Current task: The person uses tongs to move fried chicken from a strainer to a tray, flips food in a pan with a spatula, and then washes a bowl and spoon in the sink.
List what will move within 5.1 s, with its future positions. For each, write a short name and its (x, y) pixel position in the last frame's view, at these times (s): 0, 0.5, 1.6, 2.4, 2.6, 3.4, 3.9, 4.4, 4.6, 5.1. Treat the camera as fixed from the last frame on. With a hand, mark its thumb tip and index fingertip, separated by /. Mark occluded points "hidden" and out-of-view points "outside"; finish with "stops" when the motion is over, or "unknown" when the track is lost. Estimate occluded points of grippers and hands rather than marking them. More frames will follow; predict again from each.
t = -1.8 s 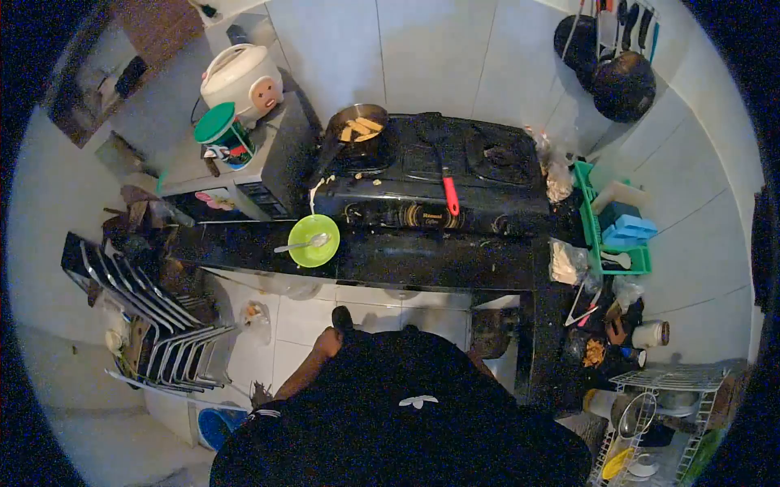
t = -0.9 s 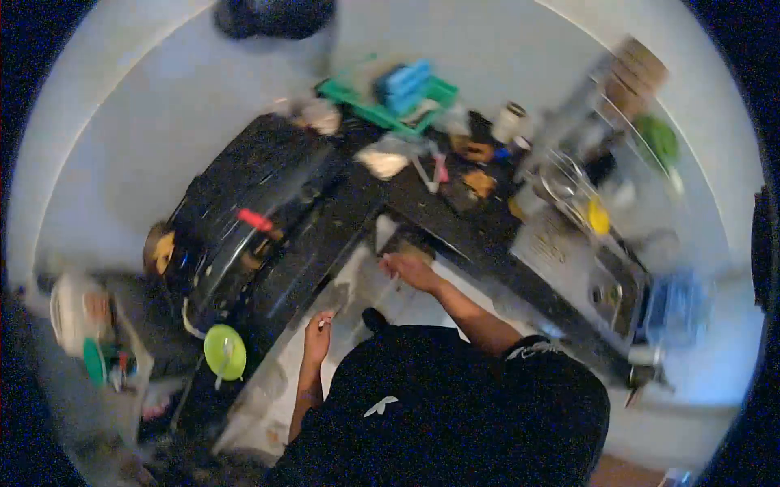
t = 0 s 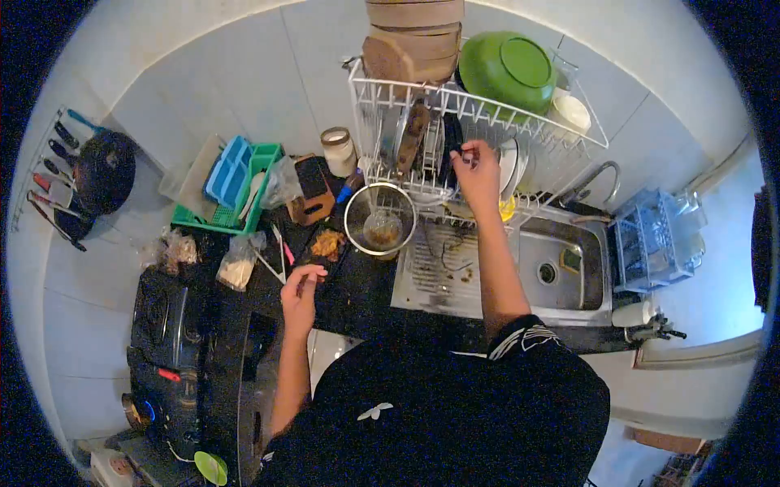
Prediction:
black rectangular tray: (453, 144) (454, 151) (439, 242) (310, 282) (303, 293) (243, 391) (228, 407) (212, 427) (215, 420) (271, 360)
left hand: (313, 273)/(320, 269) (322, 258)/(327, 256) (337, 279)/(351, 262) (262, 314)/(261, 291) (258, 329)/(257, 304) (206, 425)/(203, 405) (201, 432)/(207, 421) (193, 441)/(197, 430) (193, 432)/(198, 419) (219, 350)/(234, 338)
right hand: (455, 154)/(468, 146) (452, 155)/(461, 152) (487, 315)/(477, 309) (392, 283)/(384, 256) (363, 298)/(355, 289) (275, 368)/(271, 357) (241, 391)/(233, 377) (233, 435)/(192, 419) (236, 430)/(194, 413) (313, 397)/(277, 344)

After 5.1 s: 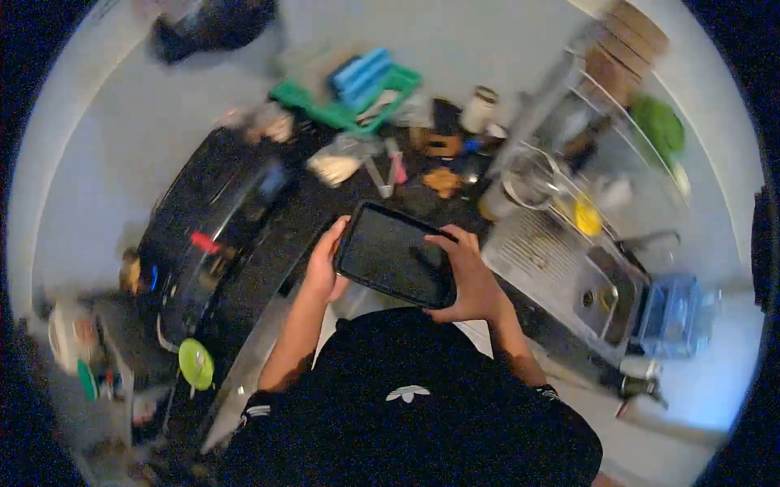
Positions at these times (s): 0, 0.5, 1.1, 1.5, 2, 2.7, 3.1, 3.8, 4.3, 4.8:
black rectangular tray: (397, 256) (609, 228) (608, 170) (585, 160) stops
round steel plate: (581, 144) (581, 144) (581, 144) (581, 144) (581, 144) (589, 139) (601, 182) (511, 220) (389, 233) (367, 208)
left hand: (338, 222)/(359, 217) (493, 212)/(496, 218) (490, 213)/(488, 208) (491, 210)/(489, 204) (492, 205)/(490, 201) (479, 208)/(477, 205) (493, 212)/(491, 208) (445, 210)/(449, 194) (347, 271)/(328, 239) (280, 311)/(269, 286)
right hand: (433, 309)/(433, 237) (623, 262)/(594, 238) (627, 159)/(598, 162) (604, 145)/(580, 156) (613, 169)/(622, 164) (581, 151)/(576, 158) (601, 210)/(600, 218) (551, 274)/(549, 258) (440, 240)/(432, 228) (414, 209)/(411, 203)

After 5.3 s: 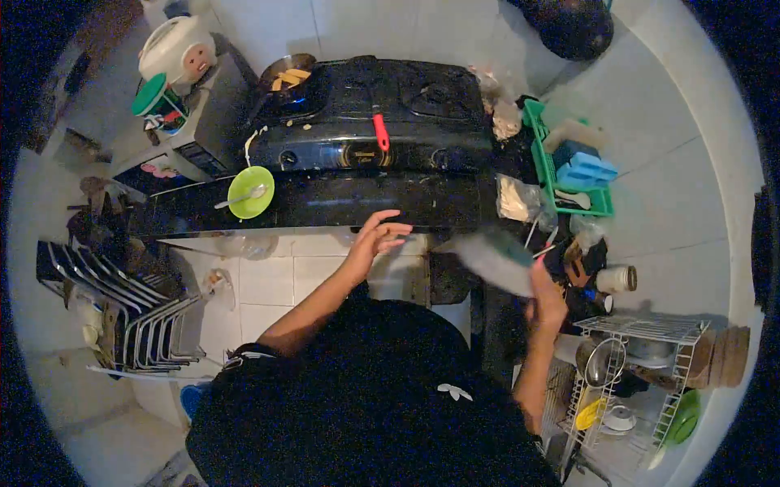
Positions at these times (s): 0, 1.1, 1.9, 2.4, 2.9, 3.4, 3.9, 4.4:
round steel plate: (497, 262) (507, 240) (499, 246) (503, 238) (503, 235) (501, 225) stops
left hand: (384, 226)/(396, 211) (391, 213)/(398, 199) (394, 240)/(397, 227) (391, 247)/(396, 229) (381, 249)/(388, 229) (367, 253)/(377, 236) (341, 246)/(353, 227) (325, 240)/(334, 224)
right hand: (551, 285)/(555, 268) (511, 271)/(512, 266) (501, 272)/(502, 267) (503, 261)/(500, 262) (518, 258)/(505, 272) (487, 299)/(482, 303) (444, 300)/(438, 303) (422, 295)/(422, 296)

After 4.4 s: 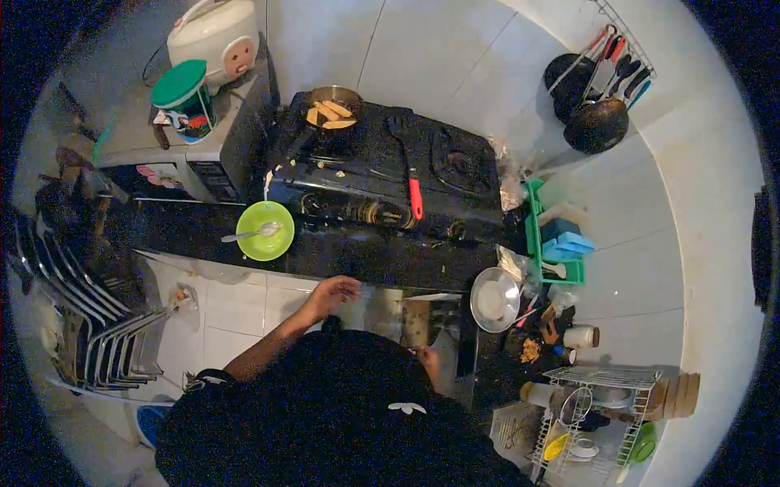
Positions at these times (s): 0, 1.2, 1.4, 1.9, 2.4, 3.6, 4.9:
black slotted spatula with red handle: (411, 170) (415, 165) (420, 164) (388, 109) (373, 113) (372, 114) (365, 121)
golden fried food stick: (338, 108) (338, 108) (338, 108) (338, 108) (338, 108) hidden (343, 93)
left hand: (345, 297)/(358, 283) (318, 267)/(329, 252) (308, 255)/(321, 240) (291, 245)/(305, 229) stops
right hand: (416, 348)/(414, 348) (415, 188)/(427, 186) (425, 176)/(433, 186) (417, 140)/(428, 126) (394, 138)/(400, 122) (395, 120)/(406, 120) (389, 126)/(398, 128)

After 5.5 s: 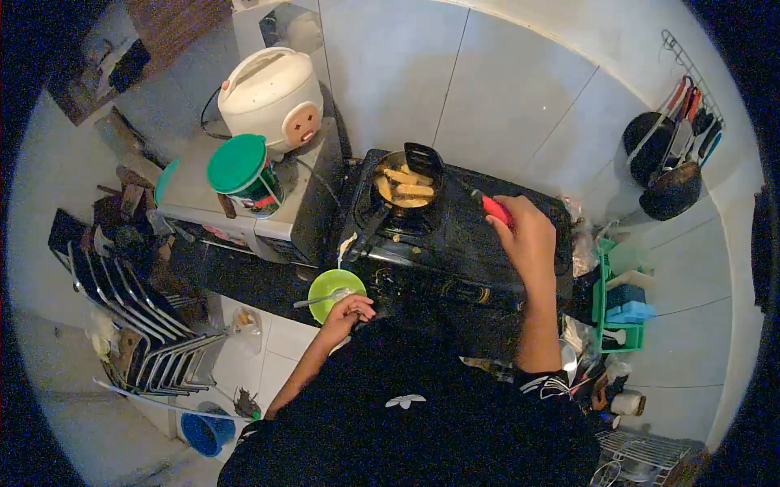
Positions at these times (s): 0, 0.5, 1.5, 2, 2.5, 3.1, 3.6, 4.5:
black slotted spatula with red handle: (461, 186) (454, 190) (452, 193) (453, 191) (445, 198) (449, 200) (446, 204) (435, 207)
golden fried food stick: (417, 175) hidden hidden (394, 169) (399, 165) hidden hidden hidden
right hand: (493, 217)/(502, 201) (489, 218)/(494, 201) (487, 222)/(494, 205) (491, 222)/(494, 203) (484, 234)/(476, 214) (486, 242)/(481, 220) (483, 245)/(476, 221) (477, 245)/(466, 223)

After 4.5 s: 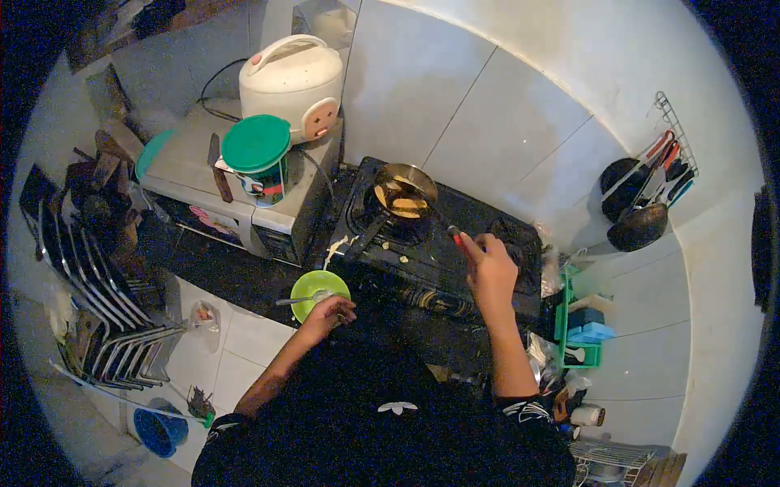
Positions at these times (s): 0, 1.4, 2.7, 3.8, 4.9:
black slotted spatula with red handle: (441, 219) (471, 201) (464, 176) (464, 163) (469, 173)
right hand: (475, 257)/(468, 237) (510, 230)/(510, 209) (508, 176)/(497, 163) (505, 163)/(497, 152) (518, 172)/(506, 161)

